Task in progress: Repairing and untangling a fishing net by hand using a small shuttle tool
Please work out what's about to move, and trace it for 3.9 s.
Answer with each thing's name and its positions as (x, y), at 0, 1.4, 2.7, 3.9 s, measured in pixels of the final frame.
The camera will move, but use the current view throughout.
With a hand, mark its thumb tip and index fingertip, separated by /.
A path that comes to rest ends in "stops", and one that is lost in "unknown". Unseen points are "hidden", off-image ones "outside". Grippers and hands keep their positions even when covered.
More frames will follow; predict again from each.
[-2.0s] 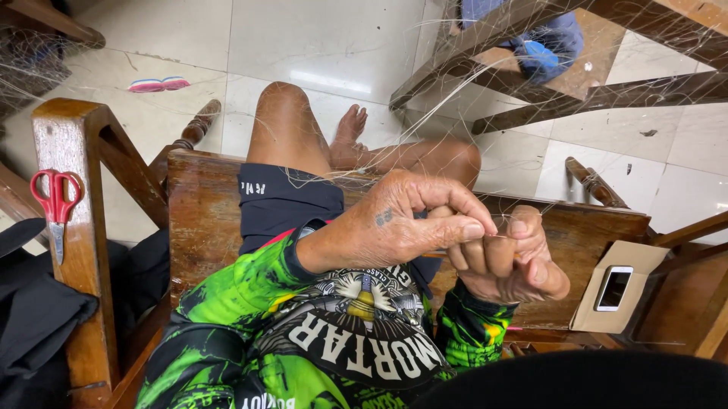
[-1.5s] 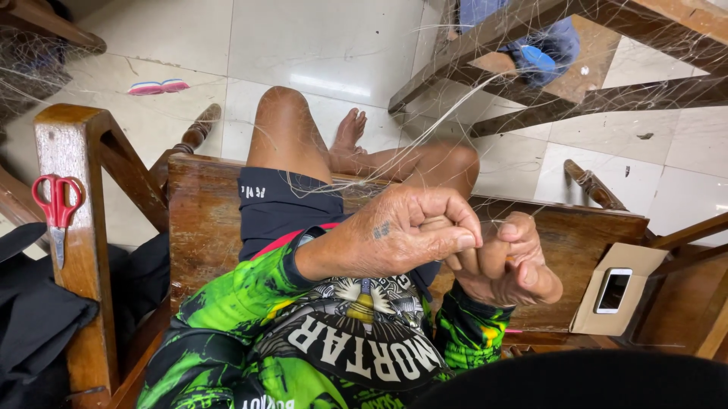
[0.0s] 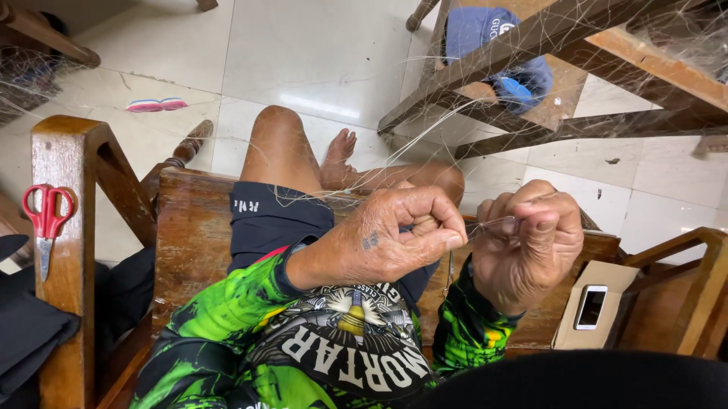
left hand: (457, 236)/(454, 244) (474, 227)/(473, 238) (469, 208)/(465, 217) (471, 218)/(493, 220)
right hand: (542, 214)/(523, 215) (540, 263)/(537, 254) (538, 252)/(531, 248) (523, 248)/(546, 220)

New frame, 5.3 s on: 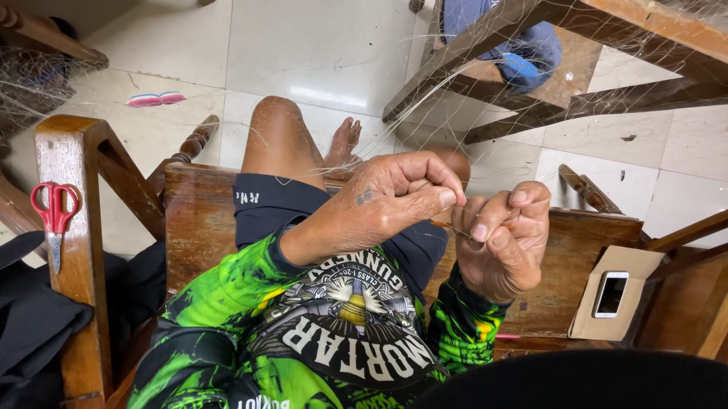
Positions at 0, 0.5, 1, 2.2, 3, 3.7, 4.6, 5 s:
clear nylon fishing net: (421, 111) (416, 112) (417, 109) (408, 121) (402, 119) (411, 115) (437, 130) (445, 131)
left hand: (453, 193)/(460, 202) (457, 201)/(472, 202) (442, 192)/(467, 191) (433, 221)/(447, 225) (404, 185)/(437, 186) (375, 210)/(403, 176) (423, 224)/(460, 226) (432, 223)/(486, 223)
right hand: (495, 237)/(518, 204) (497, 234)/(524, 206) (489, 229)/(525, 207) (501, 223)/(521, 203) (494, 221)/(514, 200) (499, 228)/(523, 212) (512, 237)/(536, 219) (518, 241)/(543, 223)

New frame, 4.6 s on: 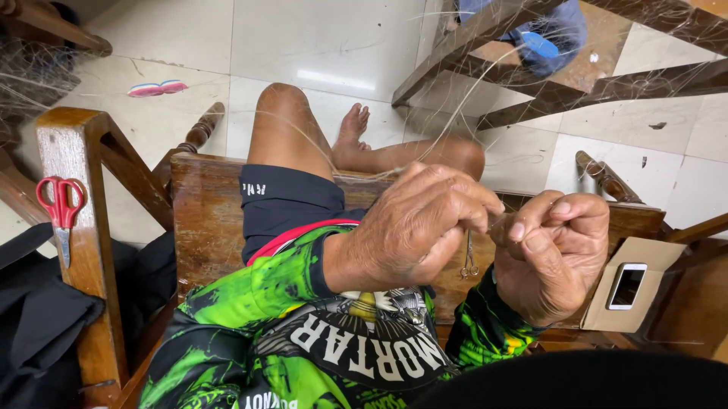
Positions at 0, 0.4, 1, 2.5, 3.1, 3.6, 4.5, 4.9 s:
clear nylon fishing net: (453, 119) (462, 120) (459, 120) (433, 133) (429, 133) (431, 139) (435, 136) (442, 139)
left hand: (436, 220)/(477, 225) (446, 218)/(505, 221) (452, 210)/(495, 207) (427, 221)/(439, 224) (424, 217)/(421, 221) (421, 221)/(434, 229) (421, 227)/(431, 228) (425, 231)/(434, 235)
right hand: (533, 235)/(559, 217) (539, 239)/(568, 221) (543, 228)/(573, 212) (494, 242)/(508, 225) (472, 241)/(471, 239) (457, 237)/(464, 233) (477, 218)/(482, 214) (481, 230)/(487, 232)

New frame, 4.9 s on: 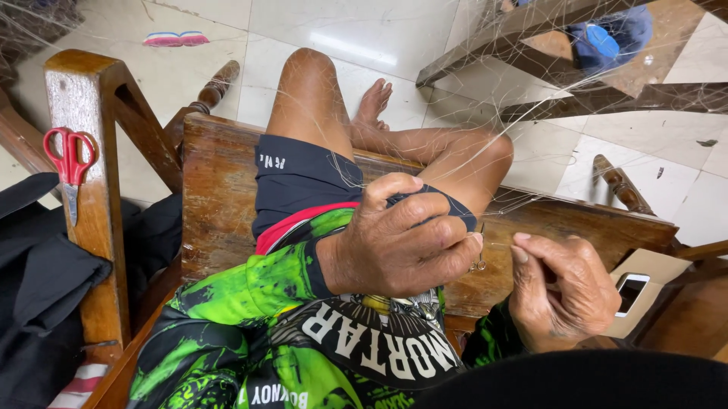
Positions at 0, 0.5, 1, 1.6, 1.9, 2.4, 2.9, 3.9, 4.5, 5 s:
clear nylon fishing net: (495, 136) (498, 131) (497, 132) (501, 138) (503, 139) (512, 135) (518, 122) (509, 134) (505, 139) (498, 135)
small orange net shuttle: hidden hidden hidden hidden hidden (494, 209) (503, 206) (520, 219) (524, 216) (519, 219)
left hand: (466, 236)/(475, 242) (465, 240)/(475, 250) (468, 240)/(477, 247) (474, 255)/(485, 261) (471, 254)/(486, 261) (477, 263)/(485, 274) (482, 265)/(494, 271) (509, 266)/(506, 265) (506, 268)/(507, 269) (504, 273)/(500, 273)
right hand: (518, 237)/(524, 240) (542, 219)/(530, 181) (537, 213)/(533, 206) (546, 232)/(542, 231) (562, 249)/(552, 250) (546, 238)/(508, 200) (582, 232)/(543, 227) (566, 259)/(563, 251) (566, 253)/(563, 251) (554, 263)/(549, 259)

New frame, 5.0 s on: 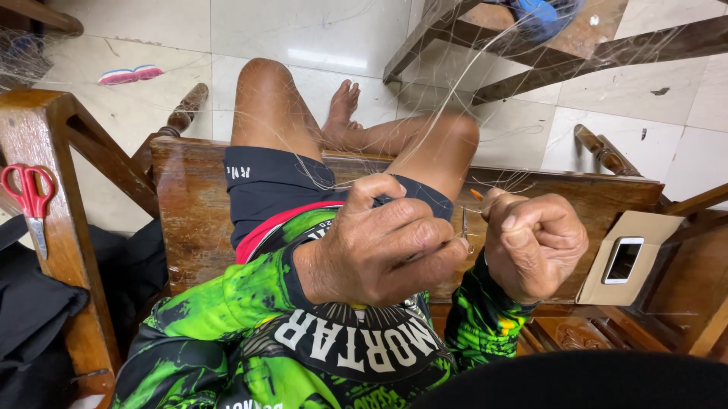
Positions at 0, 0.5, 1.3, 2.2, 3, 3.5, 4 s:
clear nylon fishing net: (438, 114) (441, 110) (427, 95) (454, 73) (478, 108) (518, 118) (521, 106)
small orange net shuttle: (478, 195) (472, 186) (476, 195) (487, 209) (497, 222) (500, 216) (503, 210)
left hand: (456, 248)/(455, 249) (456, 251)/(462, 255) (452, 263)/(456, 259) (386, 41)/(430, 48) (383, 144)/(392, 140) (533, 234)/(552, 222) (488, 177)/(493, 183)
right hand: (515, 233)/(513, 231) (496, 211)/(485, 203) (513, 232)/(503, 227) (534, 246)/(525, 250) (533, 271)/(515, 263) (525, 251)/(517, 242) (524, 250)/(513, 242)

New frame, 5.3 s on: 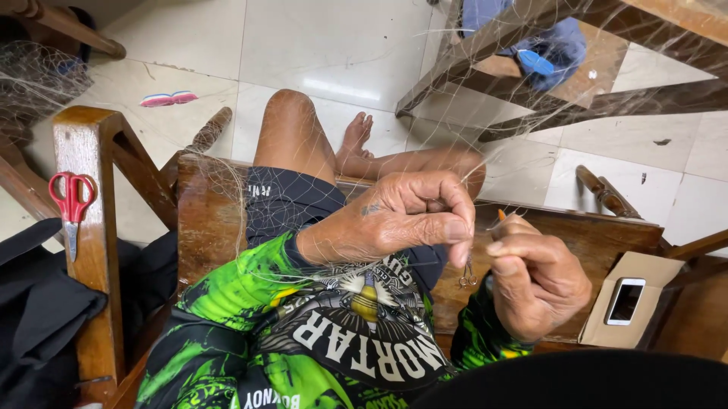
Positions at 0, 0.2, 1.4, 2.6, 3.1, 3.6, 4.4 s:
clear nylon fishing net: (466, 142) (465, 139) (465, 125) (425, 134) (422, 134) (416, 139) (402, 138)
small orange net shuttle: (502, 216) (505, 215) hidden (475, 211) (479, 208) (479, 211) (478, 215)
left hand: (464, 227)/(466, 235) (463, 227)/(467, 236) (460, 190)/(470, 189) (448, 193)/(451, 191) (429, 193)/(431, 194) (429, 211)/(434, 214) (417, 198)/(421, 202)
right hand: (503, 258)/(498, 247) (516, 256)/(509, 231) (533, 245)/(522, 244) (498, 250)/(496, 226) (457, 239)/(458, 234) (439, 243)/(440, 236) (439, 249)/(446, 232)

